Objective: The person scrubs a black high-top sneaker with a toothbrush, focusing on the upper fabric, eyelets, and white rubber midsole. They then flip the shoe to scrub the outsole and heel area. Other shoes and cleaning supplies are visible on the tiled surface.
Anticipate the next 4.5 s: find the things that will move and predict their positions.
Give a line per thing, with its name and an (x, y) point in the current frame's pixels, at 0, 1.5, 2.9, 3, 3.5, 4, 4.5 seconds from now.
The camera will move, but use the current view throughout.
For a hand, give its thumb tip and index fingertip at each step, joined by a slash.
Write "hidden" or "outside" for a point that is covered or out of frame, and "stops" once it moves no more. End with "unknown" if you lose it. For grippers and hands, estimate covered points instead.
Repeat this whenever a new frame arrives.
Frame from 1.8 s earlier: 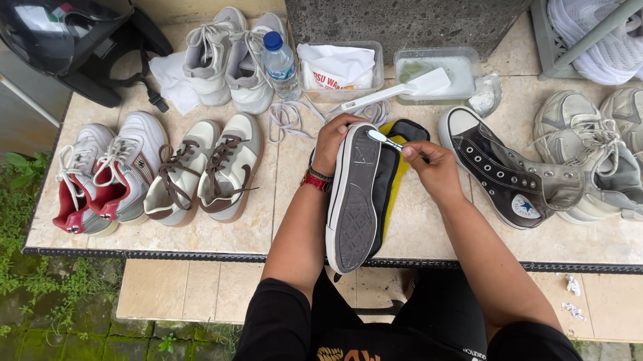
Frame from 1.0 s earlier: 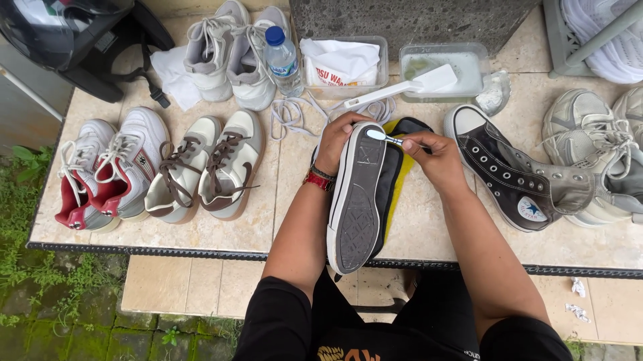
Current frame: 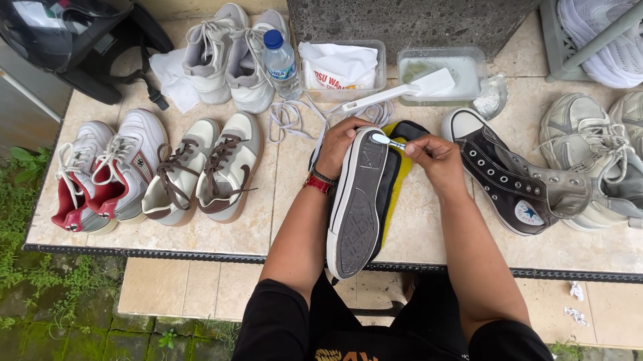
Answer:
white and blue toothbrush: (402, 146) (405, 147) (409, 148) (417, 145) (400, 165) (405, 167) (403, 173)
right hand: (404, 146)/(405, 146) (409, 148)/(411, 149) (415, 151)/(416, 151) (424, 152)/(421, 151) (412, 181)/(405, 164) (417, 181)/(410, 165) (415, 186)/(407, 169)

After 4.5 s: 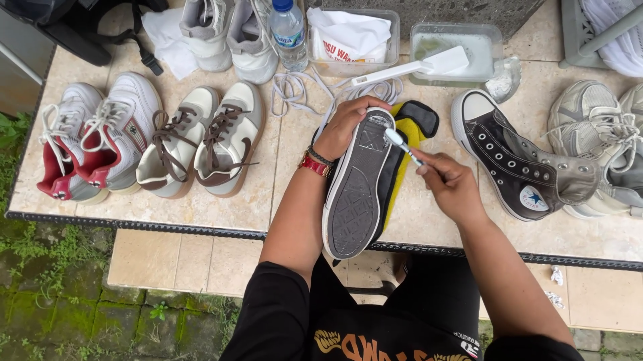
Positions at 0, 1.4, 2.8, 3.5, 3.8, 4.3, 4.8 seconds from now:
white and blue toothbrush: (411, 155) (395, 160) (398, 159) (428, 125) (438, 115) (394, 104) (407, 99)
right hand: (422, 170)/(416, 152) (407, 166)/(395, 156) (410, 166)/(399, 154) (410, 150)/(414, 136) (415, 139)/(424, 135) (369, 124)/(380, 116) (385, 117)/(395, 117)

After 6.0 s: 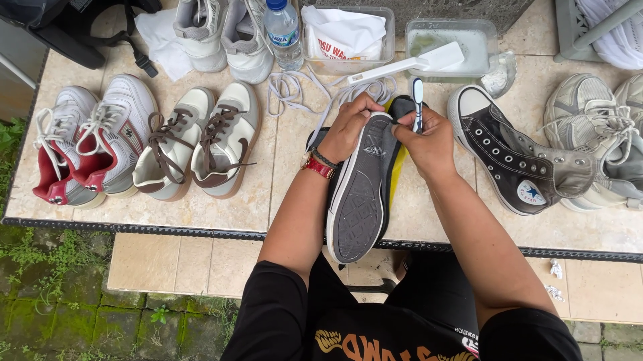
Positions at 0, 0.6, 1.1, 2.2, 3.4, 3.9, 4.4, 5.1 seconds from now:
white and blue toothbrush: (418, 107) (412, 117) (379, 142) (402, 136) (423, 122) (415, 142) (413, 136) (395, 132)
gray and yellow cloth: (394, 161) (394, 168) (388, 181) (393, 176) (398, 159) (398, 166) (395, 166) (391, 177)
left hand: (366, 110)/(385, 107) (366, 110)/(386, 108) (367, 111)/(385, 110) (367, 113)/(385, 109) (367, 112)/(385, 111) (367, 109)/(386, 109) (366, 111)/(385, 110) (368, 115)/(379, 125)
right hand: (396, 127)/(400, 122) (394, 139)/(396, 132) (370, 156)/(370, 150) (384, 150)/(394, 146) (401, 140)/(403, 135) (409, 163)/(401, 154) (400, 161)/(399, 150) (371, 144)/(383, 136)

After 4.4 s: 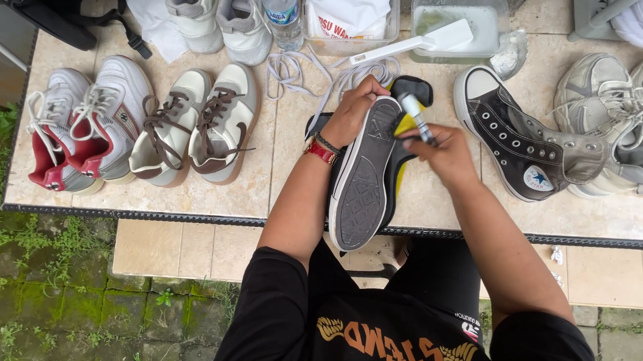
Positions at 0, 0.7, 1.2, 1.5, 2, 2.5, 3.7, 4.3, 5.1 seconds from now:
white and blue toothbrush: (419, 121) (400, 117) (419, 88) (433, 104) (432, 114) (411, 163) (410, 138) (402, 161) (414, 130)
left hand: (370, 95)/(389, 93) (372, 99)/(383, 109) (370, 91)/(387, 98) (370, 98)/(392, 94) (365, 97)/(387, 91) (361, 91)/(381, 91) stops
right hand: (405, 147)/(404, 136) (375, 129)/(387, 121) (401, 102)/(411, 104) (397, 114)/(410, 112) (433, 140)/(438, 127) (419, 162)/(406, 165) (419, 143)/(414, 142) (417, 161)/(406, 163) (426, 132)/(421, 129)

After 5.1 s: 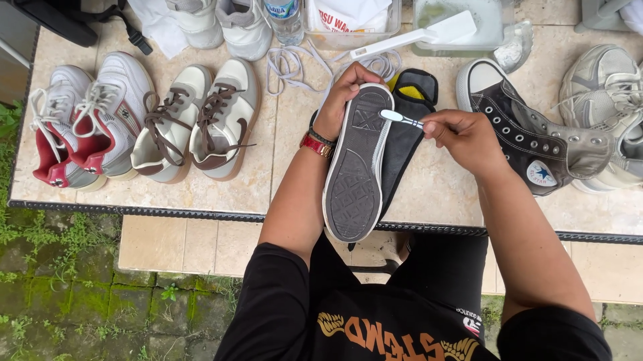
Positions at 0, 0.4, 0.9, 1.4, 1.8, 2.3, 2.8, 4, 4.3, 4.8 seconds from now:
white and blue toothbrush: (414, 123) (407, 136) (406, 144) (373, 185) (386, 165) (378, 176) (467, 90) (428, 86) (443, 98) (425, 102)
gray and yellow cloth: (404, 137) (404, 137) (404, 137) (404, 137) (404, 137) (404, 137) (411, 137) (389, 147) (397, 139) (398, 147)
left hand: (361, 84)/(376, 83) (360, 85)/(377, 83) (360, 89)/(379, 86) (371, 86)/(390, 85) (370, 85)/(387, 87) (369, 84)/(388, 86) (374, 97)/(390, 85) (363, 92)/(381, 76) (359, 89)/(375, 75) (363, 91)/(377, 80)
right hand: (426, 126)/(421, 123) (420, 139)/(412, 135) (422, 151)/(410, 142) (397, 196)/(385, 184) (409, 173)/(398, 162) (403, 183)/(390, 172) (441, 118)/(451, 121) (390, 114)/(404, 107) (409, 116)/(416, 114) (398, 131)/(403, 127)

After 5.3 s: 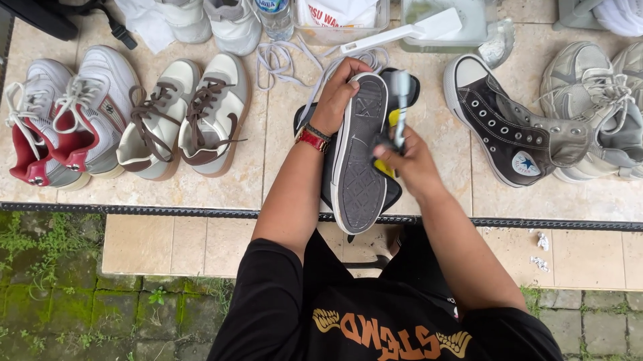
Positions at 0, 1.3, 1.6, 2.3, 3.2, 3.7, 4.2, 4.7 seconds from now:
white and blue toothbrush: (401, 115) (400, 109) (391, 104) (368, 146) (365, 143) (372, 132) (360, 151) (442, 91)
gray and yellow cloth: (388, 140) (382, 150) (375, 111) (380, 116) (389, 112) (382, 106) (384, 120) (393, 135)
right hand: (374, 152)/(387, 141) (372, 138)/(383, 128) (364, 127)/(373, 122) (350, 161)/(356, 144) (346, 154)/(357, 142) (361, 138)/(367, 132) (346, 164)/(355, 145) (403, 104)/(407, 108)

